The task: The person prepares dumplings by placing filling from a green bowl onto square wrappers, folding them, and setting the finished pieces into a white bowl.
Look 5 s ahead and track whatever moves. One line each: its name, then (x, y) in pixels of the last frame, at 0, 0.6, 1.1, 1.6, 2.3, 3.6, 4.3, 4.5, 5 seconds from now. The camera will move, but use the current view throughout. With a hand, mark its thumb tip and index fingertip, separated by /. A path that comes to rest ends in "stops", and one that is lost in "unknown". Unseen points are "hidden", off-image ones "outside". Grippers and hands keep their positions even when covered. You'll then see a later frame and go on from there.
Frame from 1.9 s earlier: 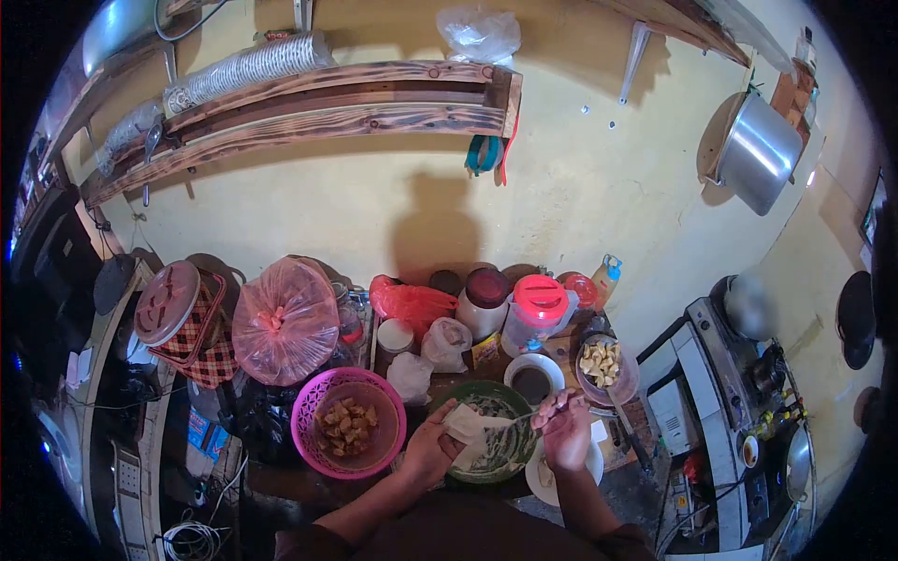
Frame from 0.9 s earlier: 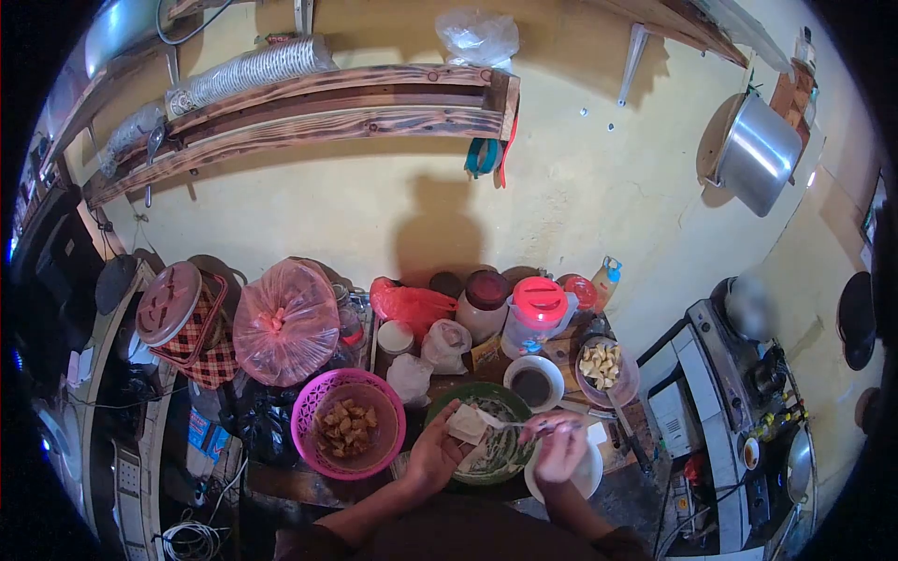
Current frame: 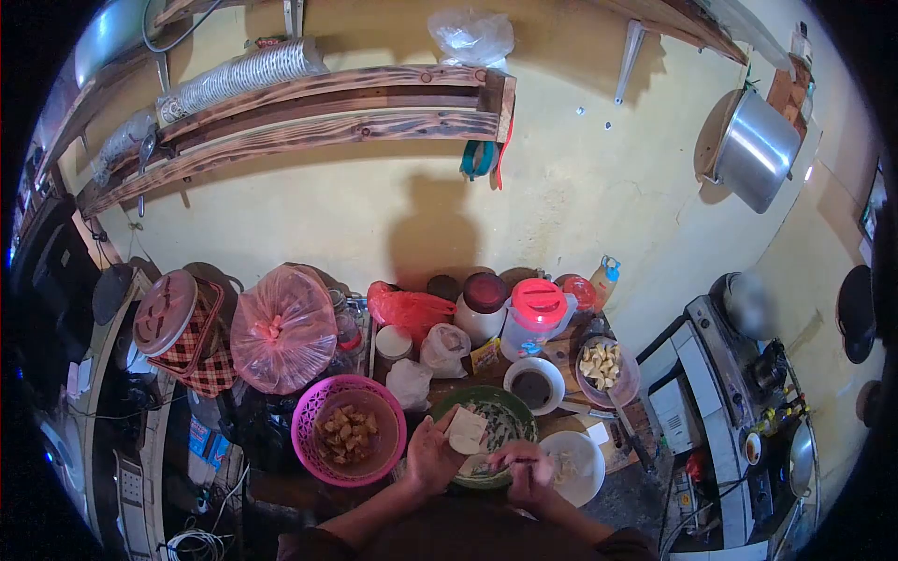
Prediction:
metal spoon: (497, 464) (513, 441) (523, 445) (464, 473) (473, 473) (503, 459) hidden hidden hidden
square dumpling wrapper: (466, 431) (468, 426) (446, 426) (428, 441) (440, 447) (471, 451) (479, 429) stops
left hand: (430, 417)/(463, 406) (453, 439)/(455, 407) (431, 435)/(428, 405) (414, 445)/(403, 417) (423, 447)/(412, 420) (459, 452)/(437, 403) (464, 443)/(439, 428) (453, 440)/(448, 431) (452, 441)/(456, 428)
right hand: (511, 467)/(507, 460) (553, 434)/(544, 432) (564, 434)/(553, 435) (473, 475)/(469, 471) (476, 501)/(468, 486) (489, 459)/(495, 454) (495, 445)/(516, 445) (491, 446)/(511, 444) (495, 446)/(505, 440)

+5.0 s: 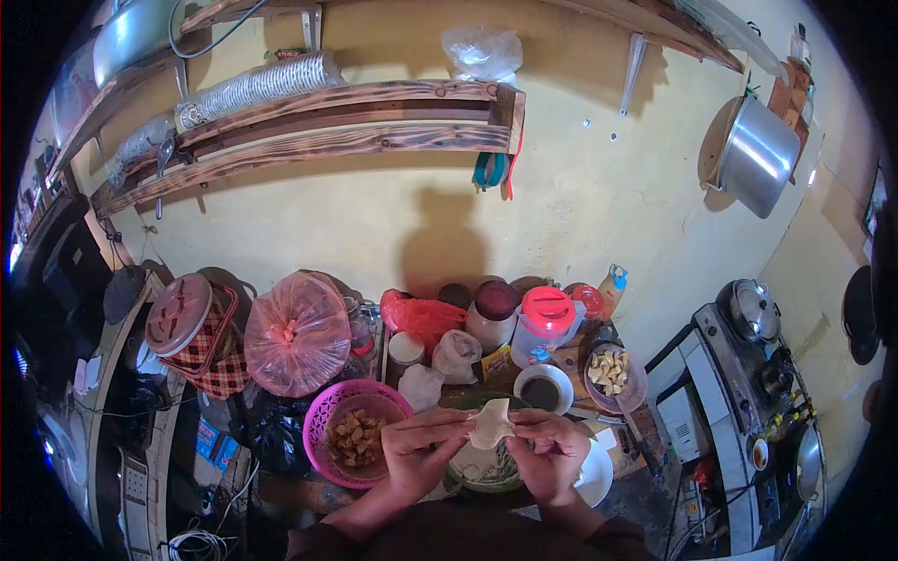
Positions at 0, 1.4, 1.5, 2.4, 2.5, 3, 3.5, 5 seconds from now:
square dumpling wrapper: (490, 424) (547, 449) (551, 449) (629, 426) (631, 432) (635, 462) (621, 458) (577, 450)
left hand: (466, 435)/(471, 422) (536, 454)/(514, 427) (539, 452)/(520, 426) (619, 439)/(620, 424) (620, 442)/(621, 431) (627, 471)/(628, 460) (616, 465)/(612, 457) (566, 466)/(561, 445)
right hand: (507, 440)/(517, 433) (553, 455)/(575, 434) (558, 456)/(580, 435) (641, 444)/(652, 430) (646, 443)/(660, 426) (645, 464)/(650, 447) (633, 459)/(636, 439) (584, 451)/(586, 440)

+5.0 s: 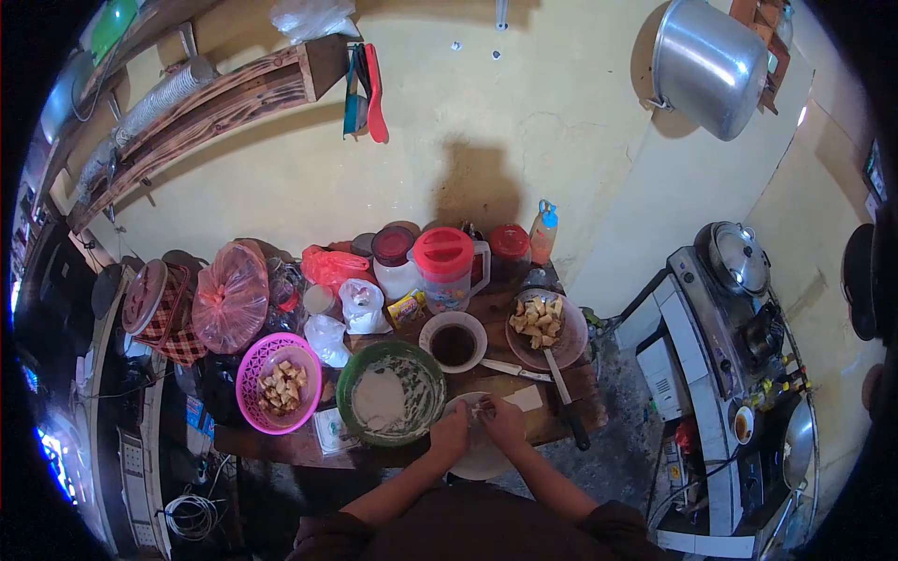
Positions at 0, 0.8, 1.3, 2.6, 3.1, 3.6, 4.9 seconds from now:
metal spoon: (394, 435) (394, 435) (394, 435) hidden (390, 417) (374, 423) (385, 426)
left hand: (465, 427)/(459, 402) (459, 424)/(452, 406) (461, 423)/(455, 405) (302, 389)/(302, 380) (315, 401)/(316, 392) (330, 428)/(328, 417) (346, 412)/(343, 395)
right hand: (482, 412)/(485, 400) (477, 417)/(478, 408) (477, 416)/(478, 407) (351, 438)/(348, 427) (402, 405)/(404, 409) (380, 425)/(383, 424) (396, 440)/(392, 432)

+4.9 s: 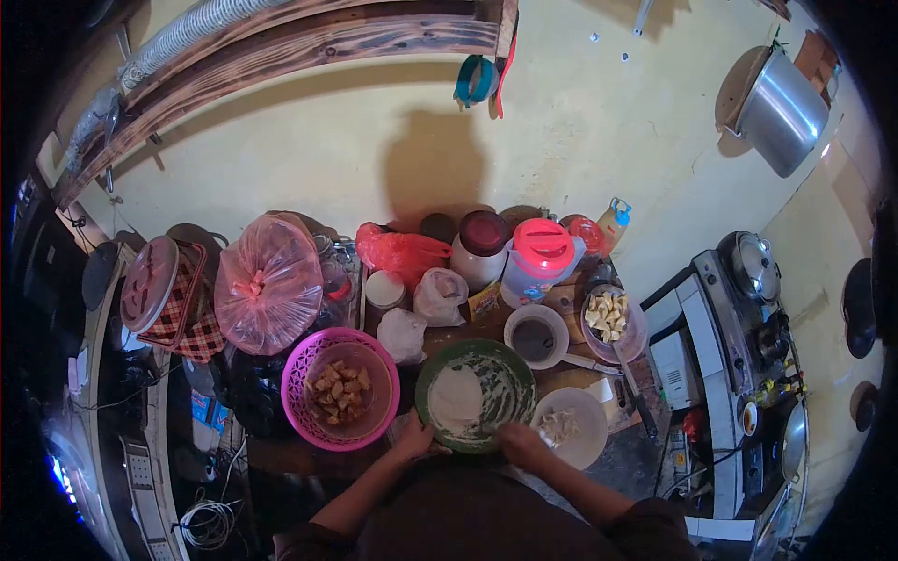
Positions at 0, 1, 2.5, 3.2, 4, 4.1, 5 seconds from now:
square dumpling wrapper: (600, 390) (600, 390) hidden (595, 378) (462, 428) (464, 430) (428, 424)
left hand: (436, 420)/(427, 400) (430, 419)/(423, 400) (447, 453)/(453, 443) (465, 449)/(466, 435) (457, 429)/(461, 424) (459, 430)/(463, 426) (423, 420)/(430, 417)
right hand: (500, 446)/(495, 439) (504, 417)/(501, 422) (601, 393)/(615, 387) (605, 377)/(607, 376) (469, 448)/(470, 430) (463, 446)/(463, 432) (496, 430)/(497, 428)

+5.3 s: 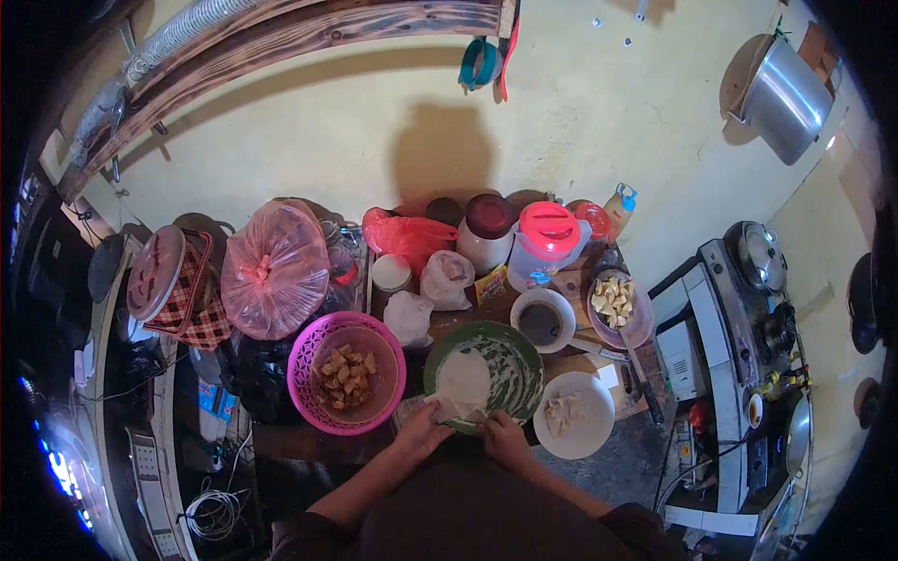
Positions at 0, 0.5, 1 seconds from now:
metal spoon: (484, 417) (510, 403) (547, 375)
square dumpling wrapper: (441, 408) (426, 404) (472, 396)
left hand: (436, 400)/(447, 397) (421, 402)/(428, 401) (461, 397)/(471, 380)
right hand: (483, 428)/(485, 426) (520, 393)/(512, 401) (583, 364)/(585, 356)

